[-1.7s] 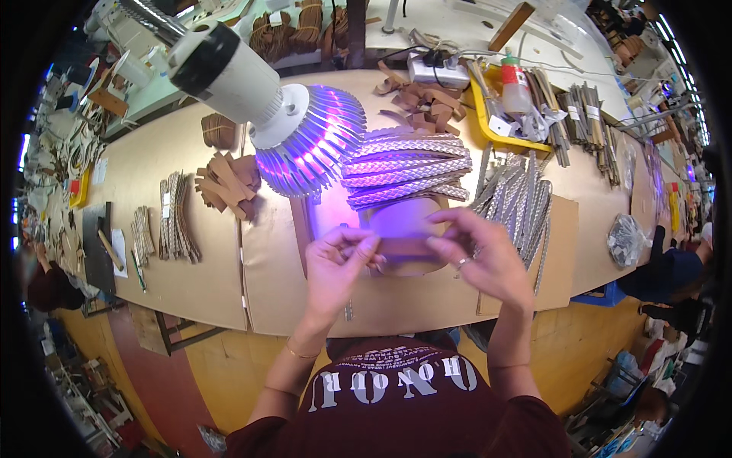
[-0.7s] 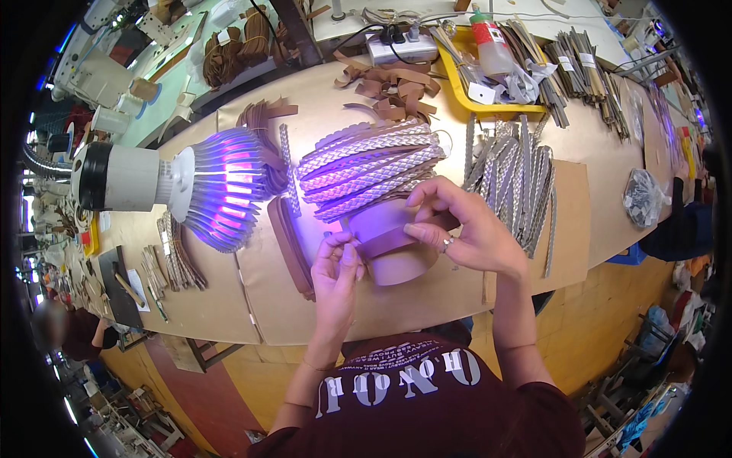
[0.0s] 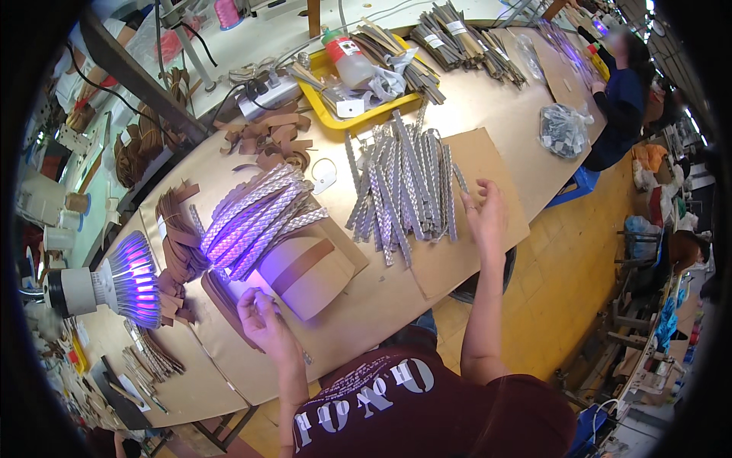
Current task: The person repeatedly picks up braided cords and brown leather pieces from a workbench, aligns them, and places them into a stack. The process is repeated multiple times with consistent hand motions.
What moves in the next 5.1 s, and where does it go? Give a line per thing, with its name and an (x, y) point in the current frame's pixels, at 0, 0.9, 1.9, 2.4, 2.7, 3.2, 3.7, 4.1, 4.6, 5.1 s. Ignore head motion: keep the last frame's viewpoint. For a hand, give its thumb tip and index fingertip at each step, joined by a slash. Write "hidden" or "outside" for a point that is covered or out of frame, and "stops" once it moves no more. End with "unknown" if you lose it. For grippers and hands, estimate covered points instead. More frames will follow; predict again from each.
silver braided cord: (461, 181) (369, 241) (342, 292) (291, 243) (261, 258) (315, 259) stops
left hand: (262, 295)/(255, 290) (330, 306)/(329, 284) (317, 317)/(313, 309) (288, 296)/(263, 276) (281, 302)/(269, 291) (337, 303)/(301, 284) stops
right hand: (466, 190)/(478, 184) (371, 222)/(373, 210) (380, 243)/(400, 198) (298, 257)/(301, 244) (265, 266)/(274, 252) (301, 266)/(319, 256) (303, 265)/(321, 258) (301, 267)/(318, 256) (307, 265)/(325, 254) (301, 262)/(321, 259)

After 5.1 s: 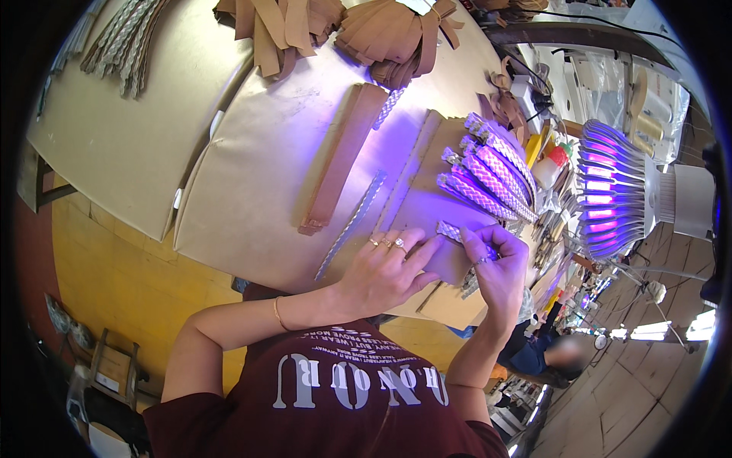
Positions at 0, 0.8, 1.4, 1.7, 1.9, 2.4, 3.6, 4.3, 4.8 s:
silver braided cord: (478, 244) (473, 247) (452, 233) (451, 230) (445, 227) (438, 219) (445, 238) (453, 243) (451, 237)
left hand: (432, 276)/(438, 238) (432, 285)/(439, 234) (408, 272)/(421, 227) (407, 267)/(420, 224) (403, 265)/(417, 222) (396, 261)/(410, 218) (399, 282)/(436, 253) (405, 280)/(438, 237) (417, 286)/(445, 242)
right hand: (464, 230)/(467, 243) (460, 232)/(472, 239) (474, 250)/(481, 249) (476, 244)/(470, 242) (469, 237)/(460, 237) (466, 224)/(442, 225) (464, 232)/(461, 240) (485, 260)/(504, 252) (477, 245)/(486, 246)

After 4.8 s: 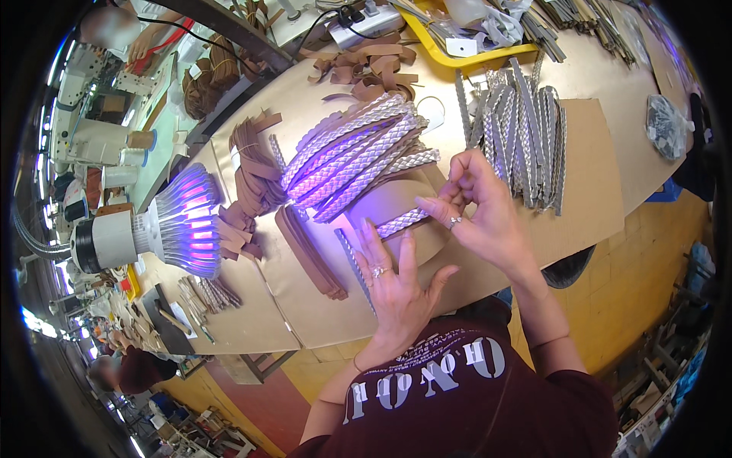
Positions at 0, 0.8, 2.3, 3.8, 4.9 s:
left hand: (455, 268)/(406, 228) (455, 268)/(408, 232) (449, 269)/(404, 247) (365, 204)/(352, 180) (327, 267)/(314, 263)
right hand: (423, 203)/(450, 182) (426, 211)/(453, 197) (432, 212)/(442, 204) (418, 224)/(428, 220) (322, 270)/(324, 261)

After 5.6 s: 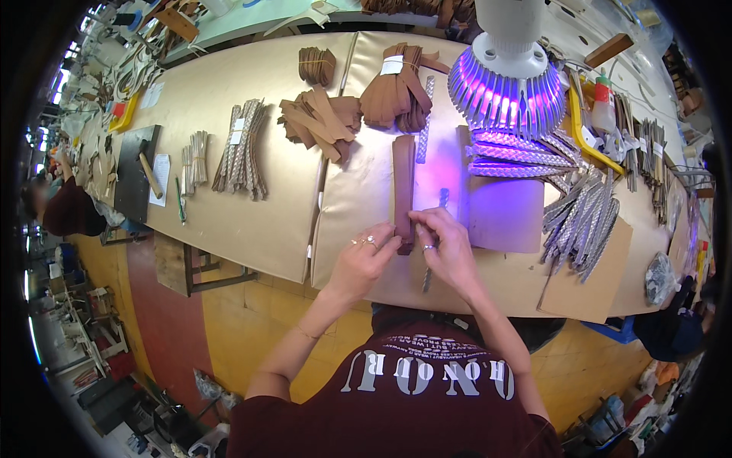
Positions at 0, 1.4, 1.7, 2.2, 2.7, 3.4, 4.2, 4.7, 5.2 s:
brown leather strip: (403, 191) (328, 172) (426, 255) (504, 250) (523, 216) (510, 215) stops
silver braided cord: hidden hidden hidden hidden hidden (596, 265) (618, 257) (604, 239) (534, 170)
left hand: (390, 249)/(396, 235) (317, 188)/(326, 185) (418, 268)/(421, 252) (495, 255)/(492, 241) (475, 208)/(472, 196) (535, 288)/(554, 271) (577, 223)/(573, 212) (606, 234)/(599, 181) (528, 125)/(509, 89)
right hand: (423, 228)/(416, 214) (419, 259)/(409, 234) (419, 275)/(423, 242) (521, 260)/(516, 250) (566, 221)/(572, 214) (596, 274)/(595, 268) (613, 283)/(613, 271) (599, 273)/(595, 249) (550, 206)/(557, 154)

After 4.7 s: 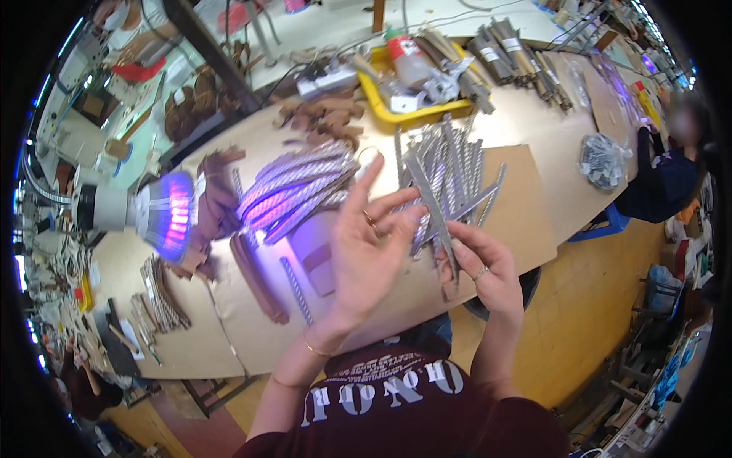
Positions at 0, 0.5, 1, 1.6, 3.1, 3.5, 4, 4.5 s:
silver braided cord: (432, 212) (284, 220) (304, 235) (340, 240) (349, 248) (346, 245) (356, 244) (350, 248)
left hand: (415, 212)/(378, 163) (254, 190)/(238, 165) (271, 210)/(257, 183) (314, 257)/(303, 236) (373, 303)/(362, 275) (376, 302)/(360, 274) (387, 298)/(338, 270) (378, 301)/(335, 274)
right hand: (458, 246)/(443, 222) (310, 243)/(295, 190) (326, 254)/(317, 199) (356, 245)/(355, 235) (339, 248)/(356, 252) (335, 248)/(355, 249) (340, 251)/(362, 239) (356, 238)/(375, 227)

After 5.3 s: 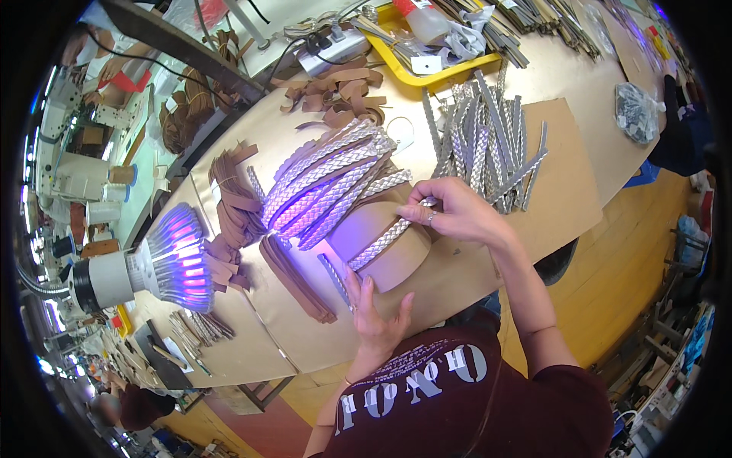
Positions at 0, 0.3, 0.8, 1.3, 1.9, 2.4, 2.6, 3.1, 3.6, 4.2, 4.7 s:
brown leather strip: hidden hidden hidden hidden hidden (253, 327) (253, 327) (270, 303) (242, 329) (331, 339) (392, 248)
left hand: (410, 293)/(366, 276) (408, 296)/(364, 280) (411, 298)/(363, 285) (416, 291)/(372, 275) (407, 294)/(342, 284) (357, 211)/(302, 184) (272, 235)/(253, 234) (279, 244)/(276, 244) (259, 301)/(250, 298) (358, 314)/(341, 276) (344, 260)/(333, 246)
right hand: (399, 214)/(413, 213) (393, 217)/(406, 220) (398, 207)/(401, 212) (409, 198)/(412, 199) (410, 157)/(407, 141) (395, 114)/(400, 104) (364, 261)/(352, 260) (319, 299)/(306, 272) (299, 304)/(285, 255) (371, 285)/(371, 279) (438, 180)/(451, 168)

